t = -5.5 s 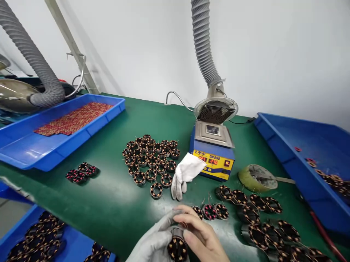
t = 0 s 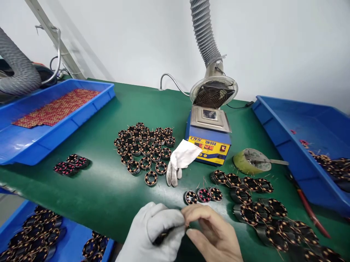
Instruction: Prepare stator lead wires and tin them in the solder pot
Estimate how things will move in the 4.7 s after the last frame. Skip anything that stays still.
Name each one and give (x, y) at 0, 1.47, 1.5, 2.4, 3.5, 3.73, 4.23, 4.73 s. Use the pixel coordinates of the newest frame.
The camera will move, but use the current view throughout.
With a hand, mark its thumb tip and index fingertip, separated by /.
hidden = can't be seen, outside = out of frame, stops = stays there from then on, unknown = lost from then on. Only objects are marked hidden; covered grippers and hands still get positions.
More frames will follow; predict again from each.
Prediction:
copper-wound stator: (163, 234) (173, 219) (173, 219) (162, 228) (161, 232) hidden hidden hidden
left hand: (178, 219)/(184, 222) (179, 226)/(187, 207) (179, 226)/(186, 208) (172, 216)/(180, 221) (177, 220)/(184, 228) (181, 222)/(184, 226) (176, 221)/(184, 231) (178, 225)/(185, 231)
right hand: (190, 225)/(186, 230) (187, 215)/(184, 227) (187, 214)/(185, 226) (198, 215)/(194, 220) (191, 225)/(189, 233) (190, 216)/(189, 242) (192, 215)/(192, 246) (196, 219)/(198, 252)

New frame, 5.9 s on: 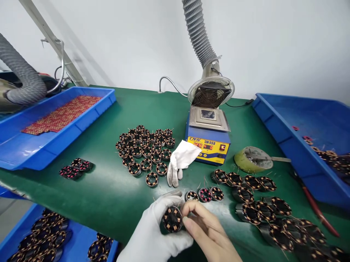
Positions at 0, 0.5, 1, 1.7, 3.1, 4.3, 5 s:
copper-wound stator: (172, 219) (167, 225) (163, 228) (163, 234) (166, 239) (163, 227) (164, 228)
right hand: (184, 213)/(182, 222) (187, 216)/(191, 236) (194, 223)/(185, 223) (199, 219)/(192, 237) (197, 213)/(198, 251) (189, 224)/(184, 227) (188, 224)/(185, 226)

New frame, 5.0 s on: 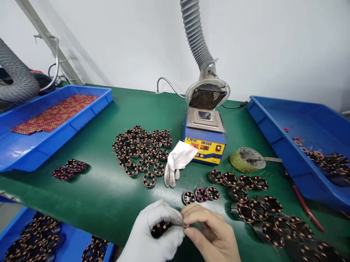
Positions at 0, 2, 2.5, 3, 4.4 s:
copper-wound stator: (161, 229) (183, 206) hidden hidden (180, 201)
red-wound stator: (68, 175) (68, 175) (64, 178) (153, 223) (156, 239)
left hand: (176, 223)/(183, 230) (179, 206)/(179, 198) (73, 180)/(71, 175) (145, 218)/(157, 187) (170, 222)/(177, 229)

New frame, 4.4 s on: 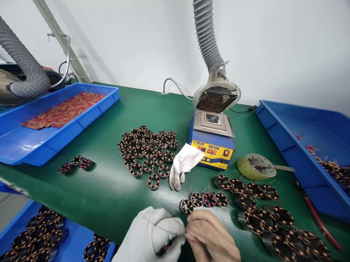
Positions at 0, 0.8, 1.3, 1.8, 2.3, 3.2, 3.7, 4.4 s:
red-wound stator: (164, 246) (164, 246) (169, 251) (170, 253) (161, 244) (172, 219) (174, 222) (170, 233)
left hand: (177, 229)/(184, 236) (174, 225)/(180, 237) (174, 224)/(180, 231) (174, 228)/(182, 233) (177, 231)/(183, 242) (179, 226)/(184, 207) (176, 225)/(182, 209) (186, 226)/(184, 222)
right hand: (187, 228)/(183, 240) (201, 233)/(190, 247) (195, 227)/(192, 256) (199, 227)/(193, 258) (218, 217)/(216, 230) (193, 214)/(183, 215) (184, 220)/(181, 228) (186, 223)/(189, 237)

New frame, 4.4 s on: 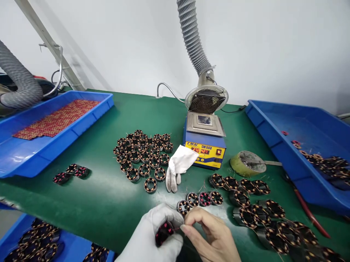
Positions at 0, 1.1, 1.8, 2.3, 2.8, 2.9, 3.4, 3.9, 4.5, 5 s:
red-wound stator: (165, 233) (158, 239) (159, 246) (159, 247) (159, 247) (159, 246) (157, 245) (156, 242) (156, 240) (158, 240)
left hand: (182, 226)/(180, 222) (174, 219)/(178, 229) (171, 223)/(178, 224) (170, 223)/(177, 224) (170, 223)/(179, 226) (171, 223)/(180, 225) (175, 226)/(179, 226) (174, 222)/(178, 226) (172, 223)/(178, 230) (174, 229)/(184, 234)
right hand: (181, 223)/(185, 236) (197, 220)/(189, 233) (190, 222)/(184, 230) (188, 226)/(181, 226) (188, 228)/(187, 236) (185, 229)/(182, 234) (185, 227)/(181, 232) (186, 227)/(181, 231) (184, 227)/(180, 234) (186, 233)/(182, 231)

